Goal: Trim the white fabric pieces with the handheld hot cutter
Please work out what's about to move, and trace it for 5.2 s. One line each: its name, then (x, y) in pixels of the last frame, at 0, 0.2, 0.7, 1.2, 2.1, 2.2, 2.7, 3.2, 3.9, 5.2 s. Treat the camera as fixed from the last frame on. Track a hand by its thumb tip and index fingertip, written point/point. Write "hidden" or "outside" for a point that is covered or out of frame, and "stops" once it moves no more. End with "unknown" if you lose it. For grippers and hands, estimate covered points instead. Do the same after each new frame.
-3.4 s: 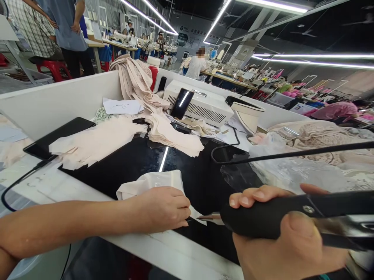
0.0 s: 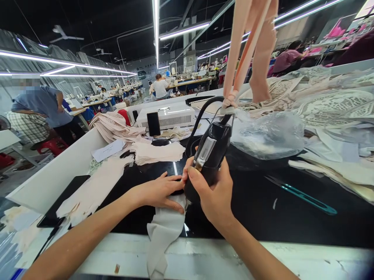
black handheld hot cutter: (210, 156) (208, 156) (215, 154) (217, 153) (241, 160) (240, 159) (217, 148) (196, 136) (198, 137) (202, 141)
white fabric piece: (166, 225) (166, 225) (169, 227) (172, 208) (170, 217) (170, 217) (175, 218) (174, 222) (174, 222) (175, 218)
left hand: (181, 213)/(189, 197) (181, 213)/(190, 197) (169, 212)/(173, 213) (158, 207)/(173, 212) (174, 197)/(178, 195) (174, 198)/(178, 194) (174, 199)/(179, 198) (173, 199)/(179, 199) (173, 199)/(178, 200) (179, 207)/(179, 207)
right hand: (183, 164)/(192, 160) (183, 163)/(194, 158) (186, 160)/(199, 159) (186, 157)/(199, 160) (203, 166)/(218, 154) (205, 167)/(219, 155) (192, 149)/(208, 139) (173, 143)/(188, 139) (174, 145)/(191, 141) (175, 150)/(190, 149)

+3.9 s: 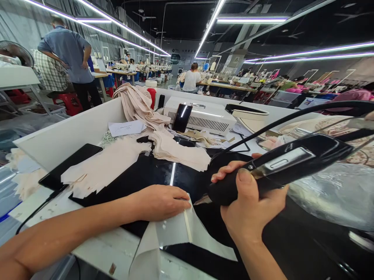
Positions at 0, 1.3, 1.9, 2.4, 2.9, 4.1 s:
black handheld hot cutter: (279, 166) (272, 172) (261, 176) (274, 184) (288, 189) (282, 191)
white fabric piece: (175, 231) (180, 229) (176, 230) (180, 230) (179, 226) (180, 206)
left hand: (181, 207)/(186, 210) (188, 222)/(185, 219) (183, 219)/(189, 220) (180, 220)/(187, 222) (182, 218)/(183, 216) (193, 238)/(198, 236)
right hand: (232, 161)/(250, 162) (246, 175)/(252, 175) (230, 175)/(245, 179) (252, 185)/(258, 186) (255, 185)/(267, 188) (258, 190)/(270, 196)

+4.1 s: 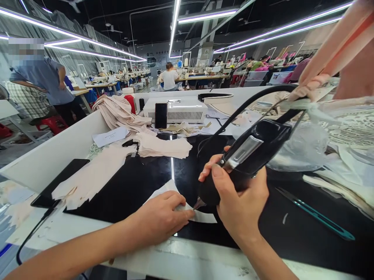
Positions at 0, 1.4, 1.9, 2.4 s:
black handheld hot cutter: (247, 157) (265, 140) stops
white fabric piece: (171, 194) (177, 198) (164, 143) (167, 145)
left hand: (185, 218)/(190, 216) (182, 169)/(182, 170) (153, 129)/(158, 127) (151, 137)/(156, 136)
right hand: (207, 157)/(222, 160) (184, 195)/(179, 180) (177, 141)/(177, 144) unknown

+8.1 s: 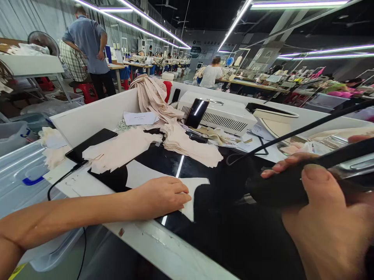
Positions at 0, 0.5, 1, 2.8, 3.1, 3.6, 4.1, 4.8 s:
black handheld hot cutter: (327, 175) (302, 205) (287, 207) hidden (286, 203) (287, 201) (286, 199) (287, 193)
left hand: (182, 202)/(182, 205) (183, 209)/(179, 220) (192, 214)/(183, 217) (183, 206)/(185, 214) (181, 207)/(186, 213) (182, 207)/(186, 213) (180, 205)/(185, 213) (182, 207)/(187, 213)
right hand: (285, 157)/(326, 140) (282, 200)/(302, 156) (250, 193)/(294, 163) unknown

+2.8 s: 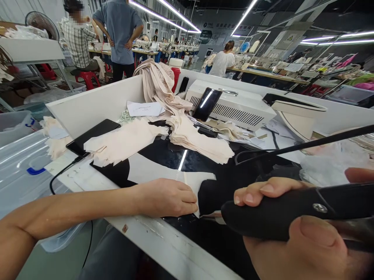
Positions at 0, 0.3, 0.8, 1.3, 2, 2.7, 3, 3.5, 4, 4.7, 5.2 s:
black handheld hot cutter: hidden (320, 212) (325, 211) (326, 210) (329, 203) (370, 203) outside outside outside outside outside
white fabric piece: (167, 176) (167, 176) (167, 176) (166, 175) (166, 175) (167, 174) (168, 191) (160, 186) (158, 184) stops
left hand: (188, 203)/(190, 211) (187, 204)/(191, 210) (187, 204)/(191, 210) (185, 202)/(190, 210) (188, 204)/(192, 209) (186, 202)/(192, 209) (188, 239)/(190, 241) (211, 222)/(213, 217) (207, 220)/(204, 213) (206, 220)/(205, 214) (203, 215)/(204, 213)

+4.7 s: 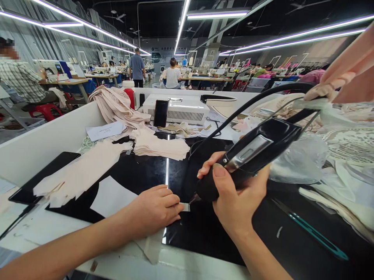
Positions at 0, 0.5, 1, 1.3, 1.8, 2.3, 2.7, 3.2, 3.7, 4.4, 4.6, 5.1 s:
black handheld hot cutter: (250, 156) (252, 162) (246, 158) (247, 158) (247, 157) (228, 153) (241, 152) (247, 158) (249, 161) (255, 172) (256, 179) (263, 191)
white fabric piece: (130, 201) (130, 201) (130, 201) (130, 198) (131, 197) (132, 198) (133, 199) (132, 199) (132, 198) (138, 197) stops
left hand: (180, 215)/(179, 210) (177, 212)/(178, 209) (179, 213)/(179, 208) (174, 215)/(175, 212) (170, 211)/(171, 211) (173, 210)/(173, 210) (172, 209)/(172, 211) (172, 210)/(171, 213) (172, 210)/(172, 211) (154, 211)/(169, 208) (152, 212)/(164, 216) (153, 215)/(162, 220)
right hand: (209, 158)/(229, 158) (208, 165)/(226, 165) (207, 159)/(229, 161) (204, 161)/(227, 160) (205, 159)/(231, 158) (190, 157)/(214, 150) (197, 157)/(223, 152) (201, 161)/(226, 152) (201, 164)/(234, 143) (201, 170)/(240, 169) (200, 175)/(248, 172) (198, 182)/(250, 186)

